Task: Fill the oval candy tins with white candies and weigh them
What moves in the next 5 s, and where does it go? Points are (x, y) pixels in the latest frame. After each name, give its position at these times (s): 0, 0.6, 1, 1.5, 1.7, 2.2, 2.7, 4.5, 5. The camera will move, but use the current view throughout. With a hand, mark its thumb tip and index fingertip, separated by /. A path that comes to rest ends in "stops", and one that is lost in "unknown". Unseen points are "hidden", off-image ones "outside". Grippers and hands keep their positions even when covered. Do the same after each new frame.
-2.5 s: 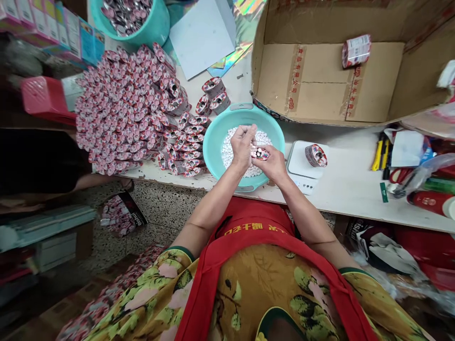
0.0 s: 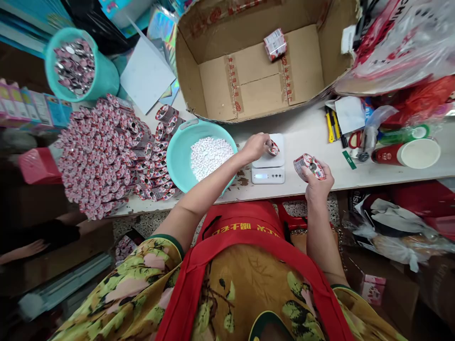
pink oval candy tin: (310, 168) (319, 169) (318, 168) (311, 172) (306, 176) (288, 159) (269, 146) (269, 146) (264, 148)
pink oval candy tin: (272, 147) (269, 146) (270, 146) (270, 146) (270, 146) (275, 143) (227, 165) hidden hidden
left hand: (264, 148)/(268, 149) (266, 137)/(264, 135) (216, 166)/(217, 163) (237, 157)/(237, 157) (233, 152)/(235, 155) (272, 147)/(276, 140) (213, 152)/(225, 151) unknown
right hand: (302, 168)/(313, 160) (312, 169)/(322, 161) (312, 168)/(322, 160) (302, 172)/(313, 164) (298, 175)/(310, 168) (281, 160)/(290, 153) (224, 170)/(234, 160) (279, 152)/(291, 147) (256, 153)/(268, 146)

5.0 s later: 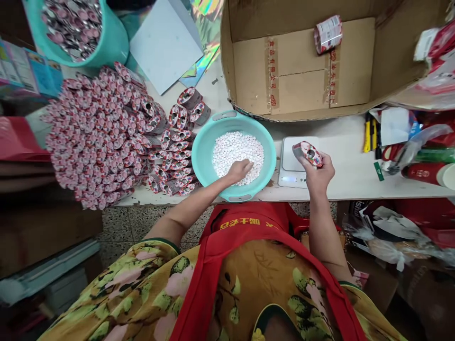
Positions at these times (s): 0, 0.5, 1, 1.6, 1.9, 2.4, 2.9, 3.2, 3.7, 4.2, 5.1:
pink oval candy tin: (308, 154) (248, 173) (253, 166) (262, 163) (302, 157) (305, 154) stops
pink oval candy tin: (328, 34) (328, 34) (328, 34) (328, 34) (328, 34) (328, 34) (303, 122) (285, 185) (276, 171) (266, 160) (267, 167)
left hand: (253, 165)/(247, 169) (232, 147)/(234, 162) (235, 133)/(241, 152) (243, 126)/(248, 147) (250, 158)/(245, 156) (339, 47)/(331, 32) unknown
right hand: (298, 159)/(310, 152) (242, 178)/(245, 169) (247, 170)/(250, 161) (257, 168)/(260, 158) (297, 160)/(304, 153) (332, 165)/(339, 156) (363, 169)/(369, 163) (297, 190)/(302, 168) (269, 174)/(280, 165) (257, 163)/(269, 154) (255, 174)/(262, 161)

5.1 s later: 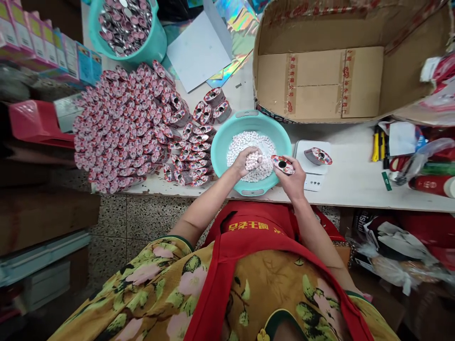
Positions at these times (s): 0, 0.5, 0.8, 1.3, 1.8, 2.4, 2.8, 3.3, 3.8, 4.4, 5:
pink oval candy tin: (318, 156) (318, 156) (318, 156) (318, 156) (318, 156) (318, 156) (318, 156) (318, 156) (318, 156) (306, 145) (282, 177)
pink oval candy tin: (283, 165) (264, 165) (265, 162) (265, 162) (272, 162) (288, 171) (322, 192) (327, 192) (315, 185) (322, 161) (320, 158)
handful of white candies: (252, 161) (257, 154) (259, 154) (261, 153) (271, 149) hidden hidden hidden hidden hidden hidden
left hand: (258, 149)/(259, 154) (260, 136)/(256, 147) (260, 129)/(257, 143) (264, 129)/(261, 144) (276, 131)/(274, 144) (264, 157)/(266, 159) (267, 168)/(269, 165) (283, 166)/(280, 163) (328, 170)/(323, 170) (306, 150)/(301, 150) (276, 145)/(285, 164)
right hand: (274, 168)/(281, 157) (255, 168)/(259, 160) (257, 166)/(261, 157) (258, 166)/(262, 159) (263, 164)/(268, 159) (282, 176)/(287, 165) (316, 192)/(324, 187) (321, 193)/(329, 187) (311, 186)/(317, 178) (320, 163)/(329, 155) (281, 183)/(283, 177)

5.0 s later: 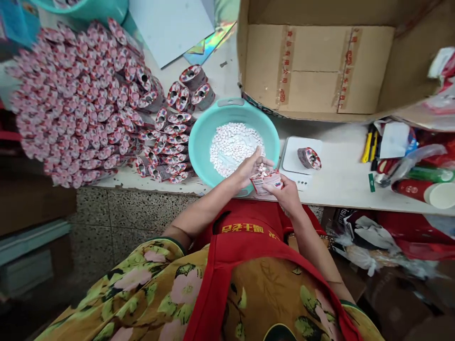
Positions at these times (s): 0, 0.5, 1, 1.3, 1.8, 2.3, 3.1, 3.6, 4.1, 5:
pink oval candy tin: (266, 180) (260, 177) (278, 199) (311, 205) (324, 208) (326, 208) (329, 209) (334, 209) (312, 158) (317, 159)
pink oval candy tin: (309, 158) (309, 158) (309, 158) (312, 160) (308, 160) (308, 160) (309, 162) (303, 158) (206, 176) hidden
left hand: (260, 144)/(270, 165) (264, 157)/(264, 160) (259, 155)/(253, 155) (307, 163)/(307, 165) (310, 162)/(316, 160) (311, 157)/(315, 158) (317, 159)/(321, 161) (306, 164)/(305, 162) (209, 186)/(203, 184) (272, 154)/(270, 158)
right hand: (263, 188)/(266, 179) (255, 188)/(261, 177) (270, 206)/(274, 191) (300, 208)/(307, 200) (312, 209)/(318, 203) (313, 208)/(319, 202) (312, 208)/(318, 202) (317, 208)/(325, 204) (303, 158)/(315, 153) (324, 191)/(324, 189)

